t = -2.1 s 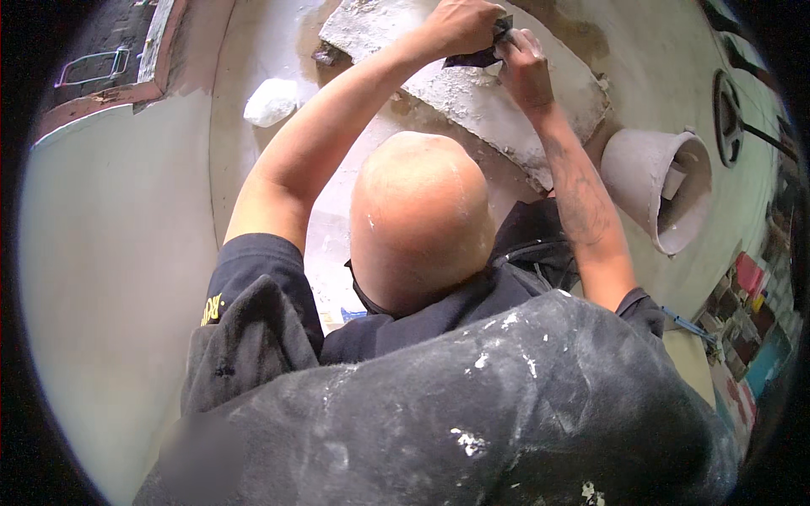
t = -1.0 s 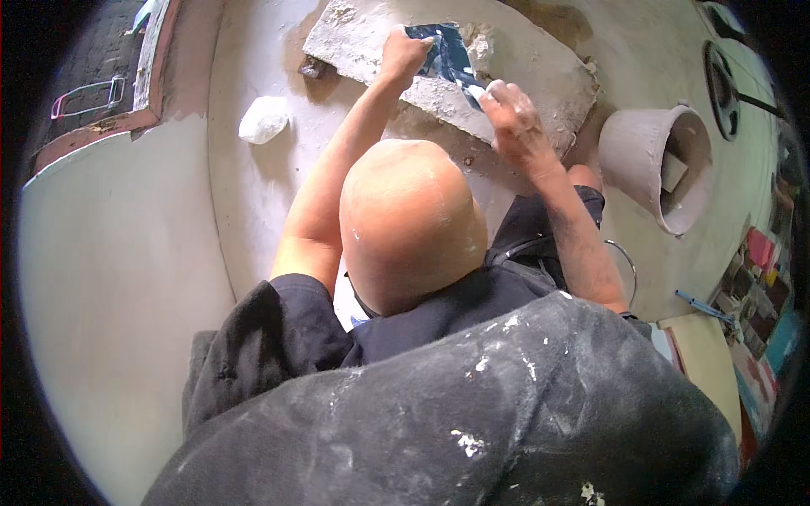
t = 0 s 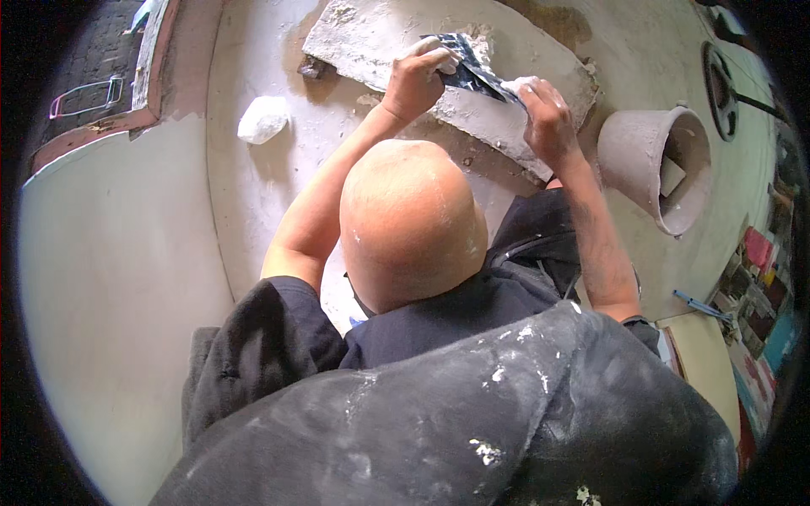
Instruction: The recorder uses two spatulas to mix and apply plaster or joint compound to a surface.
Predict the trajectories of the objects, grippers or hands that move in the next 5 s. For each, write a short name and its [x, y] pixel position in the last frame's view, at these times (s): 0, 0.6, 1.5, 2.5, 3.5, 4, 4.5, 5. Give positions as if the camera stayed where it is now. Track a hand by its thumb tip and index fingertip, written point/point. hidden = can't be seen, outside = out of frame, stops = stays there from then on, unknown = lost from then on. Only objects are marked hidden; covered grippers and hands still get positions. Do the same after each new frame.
wide dark metal scraper: [458, 56] [388, 70] [327, 180] stops
plaster-smeared blue metal scraper: [491, 86] [490, 50] [454, 78] [461, 39] [468, 48] [510, 58] [524, 41] [491, 28]
lump of off-white plaster: [476, 44] [469, 54] [468, 49] [441, 44] [471, 45] [485, 46] [470, 40] [466, 42]
left hand: [435, 70]/[450, 66] [380, 78]/[372, 76] [308, 180]/[312, 186] stops
right hand: [532, 105]/[520, 88] [512, 66]/[500, 51] [463, 96]/[455, 91] [475, 48]/[474, 30] [463, 41]/[474, 32] [516, 69]/[518, 56] [533, 39]/[536, 27] [489, 22]/[497, 17]

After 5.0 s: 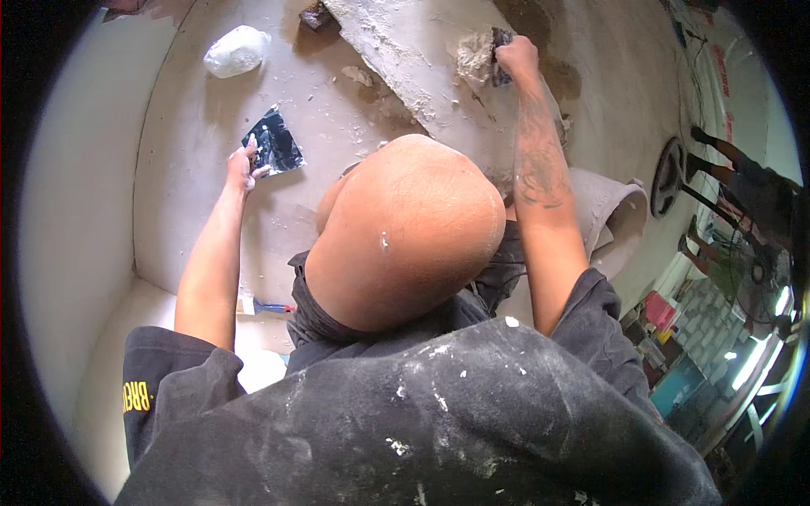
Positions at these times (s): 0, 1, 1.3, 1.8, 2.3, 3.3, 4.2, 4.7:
plaster-smeared blue metal scraper: [501, 56] [476, 51] [497, 39] [476, 62] [472, 92] [480, 127] [488, 87] [499, 58]
lump of off-white plaster: [475, 58] [469, 69] [473, 68] [468, 77] [467, 83] [477, 89] [469, 71] [466, 68]
right hand: [504, 51]/[511, 49] [497, 57]/[487, 53] [512, 46]/[496, 37] [499, 61]/[486, 54] [495, 98]/[484, 87] [493, 115]/[492, 120] [504, 95]/[496, 89] [513, 66]/[507, 61]

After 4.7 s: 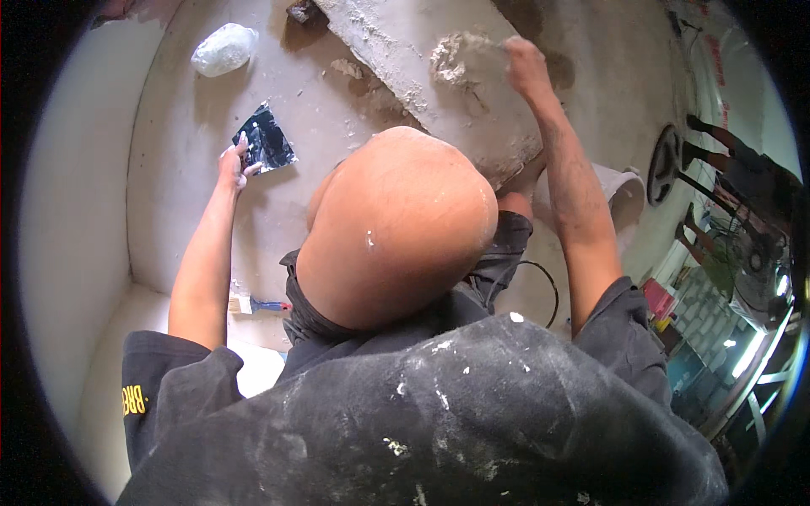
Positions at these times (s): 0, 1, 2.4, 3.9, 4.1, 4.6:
plaster-smeared blue metal scraper: [491, 47] [500, 29] [523, 82] [470, 19] [452, 49] [452, 49]
lump of off-white plaster: [457, 58] [454, 59] [454, 59] [447, 46] [443, 48] [444, 54]
right hand: [505, 55]/[498, 50] [508, 34]/[498, 26] [520, 87]/[517, 79] [484, 22]/[475, 18] [476, 56]/[471, 56] [473, 55]/[464, 54]

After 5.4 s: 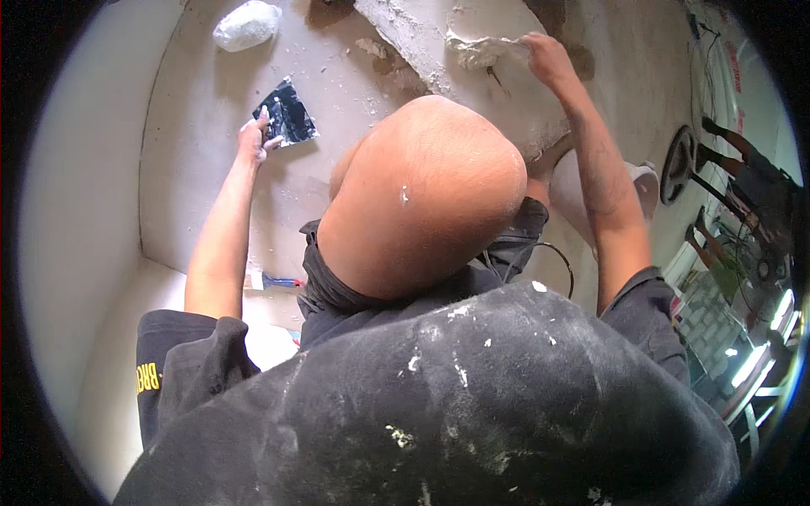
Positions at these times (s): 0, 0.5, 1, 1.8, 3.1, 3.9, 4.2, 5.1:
wide dark metal scraper: [286, 115] [286, 115] [286, 116] [286, 116] [282, 116] [299, 88] [430, 34] [527, 39]
plaster-smeared blue metal scraper: [509, 43] [468, 41] [454, 22] outside [508, 73] [533, 103] [521, 77] [536, 54]
lump of off-white plaster: [478, 51] [460, 30] [449, 11] [452, 23] [474, 50] [512, 77] [508, 67] [502, 69]
left hand: [266, 110]/[271, 114] [267, 111]/[269, 118] [268, 111]/[269, 118] [268, 110]/[271, 115] [264, 112]/[267, 117] [278, 88]/[289, 89] [416, 30]/[412, 18] [518, 34]/[517, 19]
right hand: [527, 51]/[518, 47] [479, 23]/[477, 25] [472, 32]/[477, 33] [506, 10]/[491, 7] [509, 81]/[505, 80] [534, 94]/[542, 92] [528, 78]/[528, 76] [533, 63]/[537, 47]

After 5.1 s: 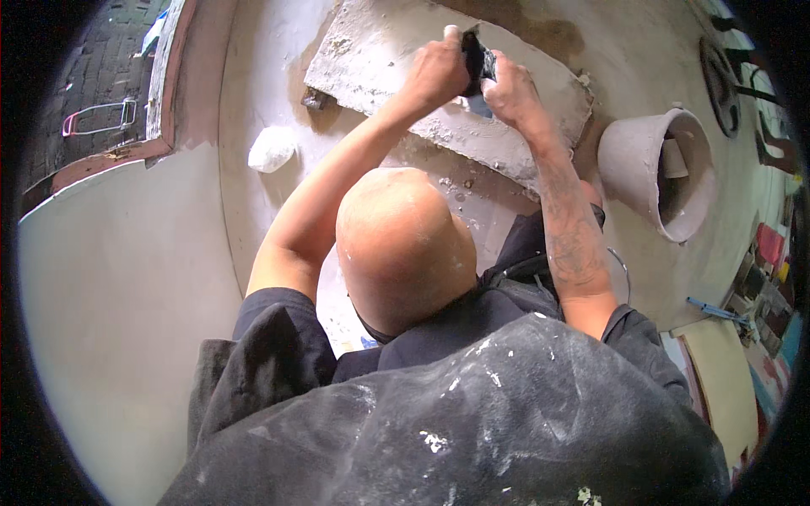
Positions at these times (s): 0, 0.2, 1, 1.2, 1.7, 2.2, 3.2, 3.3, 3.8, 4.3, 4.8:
wide dark metal scraper: [471, 58] [449, 48] [449, 50] [447, 55] [459, 48] [458, 72] [487, 109] [484, 95] [468, 71] [466, 57] [478, 72]
plaster-smeared blue metal scraper: [489, 66] [524, 70] [537, 128] [541, 127] [488, 45] [540, 110] [494, 82] [490, 74] [493, 83] [490, 90] [543, 89]
lump of off-white plaster: [485, 92] [484, 93] [484, 93] [484, 93] [465, 84] [480, 100] hidden hidden hidden hidden [485, 98]
left hand: [461, 59]/[451, 46] [442, 41]/[432, 31] [443, 38]/[429, 27] [443, 44]/[430, 32] [450, 47]/[439, 32] [431, 77]/[447, 70] [453, 111]/[458, 109] [452, 105]/[456, 105] [458, 75]/[450, 60] [454, 59]/[447, 43] [455, 73]/[468, 69]
right hand: [489, 77]/[488, 58] [543, 90]/[542, 73] [559, 120]/[557, 118] [539, 121]/[543, 127] [490, 64]/[497, 56] [551, 123]/[549, 102] [506, 87]/[495, 76] [510, 74]/[503, 63] [491, 83]/[496, 72] [496, 91]/[506, 71] [576, 111]/[570, 96]

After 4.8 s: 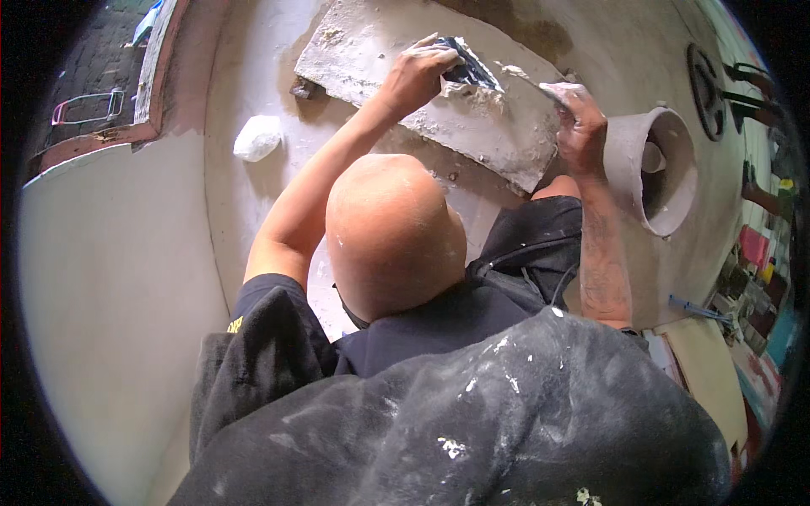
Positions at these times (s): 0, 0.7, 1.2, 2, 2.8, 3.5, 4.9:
wide dark metal scraper: [468, 65] [447, 52] [466, 61] [436, 62] [392, 138] [365, 145] [339, 174]
plaster-smeared blue metal scraper: [532, 82] [492, 72] [494, 74] [500, 56] [447, 63] [455, 60] [442, 42]
lump of off-white plaster: [473, 91] [462, 80] [465, 92] [484, 93] [439, 77] [444, 76] [443, 69]
left hand: [445, 65]/[459, 61] [422, 59]/[427, 44] [452, 58]/[451, 49] [429, 50]/[422, 41] [384, 147]/[376, 142] [355, 154]/[348, 147] [330, 178]/[332, 173]
right hand: [563, 104]/[558, 90] [517, 80]/[517, 79] [501, 92]/[498, 89] [512, 66]/[512, 50] [454, 53]/[462, 59] [453, 47]/[463, 45] [461, 27]/[443, 33]

